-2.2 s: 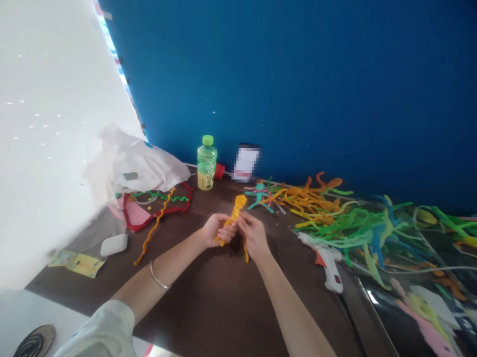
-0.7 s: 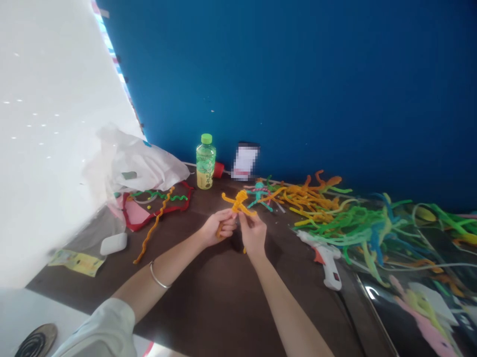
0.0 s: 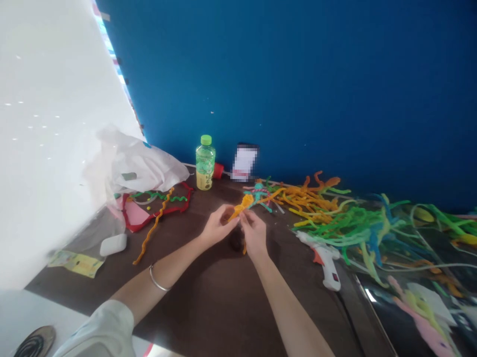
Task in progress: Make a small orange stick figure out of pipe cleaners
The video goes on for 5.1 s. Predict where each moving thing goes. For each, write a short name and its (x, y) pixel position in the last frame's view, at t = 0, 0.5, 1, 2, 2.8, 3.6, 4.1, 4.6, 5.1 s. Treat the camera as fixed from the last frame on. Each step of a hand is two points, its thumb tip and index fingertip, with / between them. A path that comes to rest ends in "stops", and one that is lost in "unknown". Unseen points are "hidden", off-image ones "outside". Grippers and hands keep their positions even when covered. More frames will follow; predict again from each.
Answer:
left hand: (238, 219)/(237, 211) (232, 209)/(231, 217) (231, 216)/(233, 218) (234, 212)/(234, 218) (235, 216)/(237, 220) (232, 210)/(233, 214) (232, 212)/(234, 216) (239, 217)/(234, 209) (234, 210)/(235, 214)

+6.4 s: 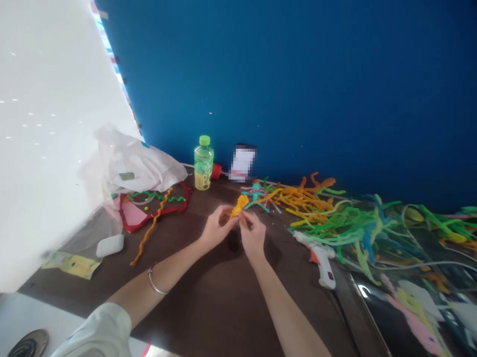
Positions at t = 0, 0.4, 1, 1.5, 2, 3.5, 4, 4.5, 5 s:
left hand: (238, 220)/(235, 212) (230, 211)/(232, 212) (230, 215)/(232, 219) (237, 217)/(235, 214) (231, 212)/(232, 211) (229, 210)/(229, 210) (230, 216)/(229, 214) (231, 219)/(230, 220) (235, 215)/(235, 210)

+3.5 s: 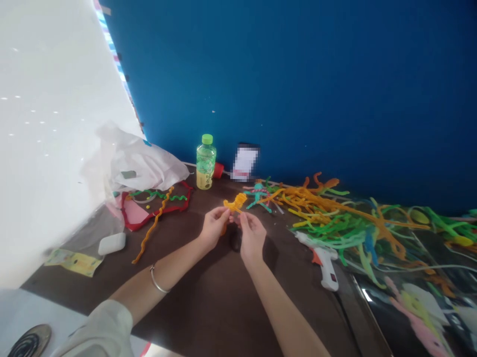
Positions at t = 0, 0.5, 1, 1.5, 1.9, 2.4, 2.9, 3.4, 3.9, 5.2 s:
orange pipe cleaner stick figure: (235, 207) (236, 210) (239, 212) (239, 211) (237, 211) (238, 212) (236, 212) (241, 214) (241, 211) (225, 202)
left hand: (231, 210)/(231, 210) (232, 216)/(231, 213) (233, 219)/(232, 219) (237, 215)/(237, 210) (235, 213)/(234, 211) (235, 214)/(234, 213) (232, 218)/(233, 215) (234, 212)/(234, 213) (237, 218)/(237, 215) (227, 207)/(228, 201)
right hand: (242, 213)/(241, 214) (242, 214)/(240, 212) (241, 215)/(239, 215) (241, 214)/(241, 215) (240, 214)/(238, 213) (240, 213)/(239, 215) (238, 215)/(238, 214) (243, 217)/(240, 215) (242, 217)/(243, 215) (230, 218)/(233, 214)

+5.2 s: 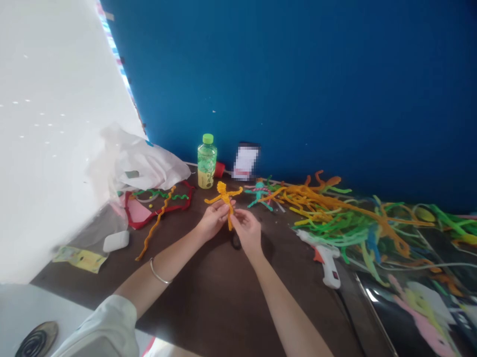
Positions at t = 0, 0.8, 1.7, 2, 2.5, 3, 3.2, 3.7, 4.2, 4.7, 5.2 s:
orange pipe cleaner stick figure: (227, 200) (235, 205) (227, 204) (229, 206) (230, 207) (230, 208) (231, 208) (231, 206) (227, 206) (230, 207) (234, 207)
left hand: (229, 206)/(229, 199) (235, 213)/(234, 207) (232, 206)/(233, 210) (233, 206)/(234, 213) (232, 206)/(235, 209) (234, 210)/(237, 209) (234, 211)/(237, 208) (235, 211)/(237, 213) (232, 208)/(234, 210) (234, 210)/(236, 211) (235, 212)/(238, 215)
right hand: (232, 216)/(235, 213) (233, 216)/(236, 216) (237, 216)/(237, 217) (241, 216)/(238, 216) (240, 222)/(234, 213) (240, 219)/(236, 212) (239, 218)/(234, 213) (238, 211)/(236, 217) (239, 219)/(235, 209) (240, 216)/(236, 212) (238, 217)/(237, 224)

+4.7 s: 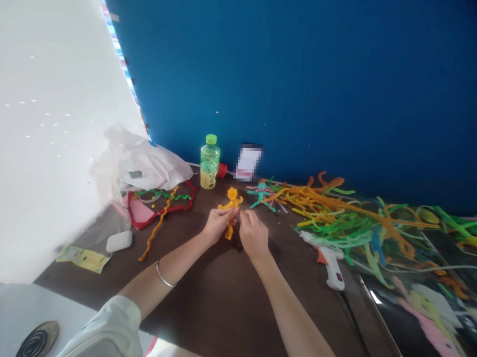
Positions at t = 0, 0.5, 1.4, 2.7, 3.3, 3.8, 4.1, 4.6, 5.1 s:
left hand: (237, 210)/(239, 212) (238, 213)/(241, 216) (233, 207)/(235, 205) (233, 208)/(237, 208) (229, 203)/(233, 205) (231, 204)/(234, 204) (237, 212)/(238, 214) (230, 204)/(232, 210) (230, 202)/(233, 202)
right hand: (243, 217)/(238, 213) (242, 218)/(241, 225) (244, 210)/(240, 220) (240, 215)/(240, 225) (241, 223)/(233, 213) (242, 213)/(239, 217) (239, 214)/(242, 217) (239, 219)/(235, 214) (237, 215)/(236, 224)

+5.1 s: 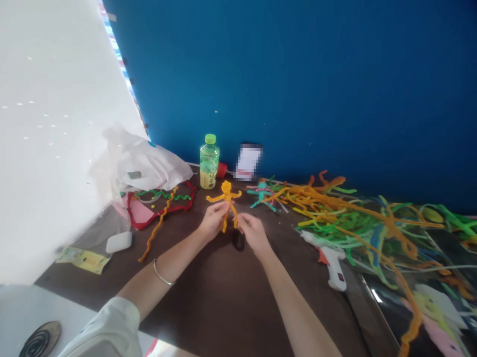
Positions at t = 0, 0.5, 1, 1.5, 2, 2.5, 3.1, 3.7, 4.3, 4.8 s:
right hand: (237, 215)/(236, 224) (235, 217)/(232, 222) (239, 225)/(229, 217) (246, 213)/(240, 217) (242, 214)/(243, 215) (234, 221)/(230, 220) (236, 219)/(233, 217) (237, 221)/(231, 215) (241, 213)/(238, 216) (242, 215)/(243, 213)

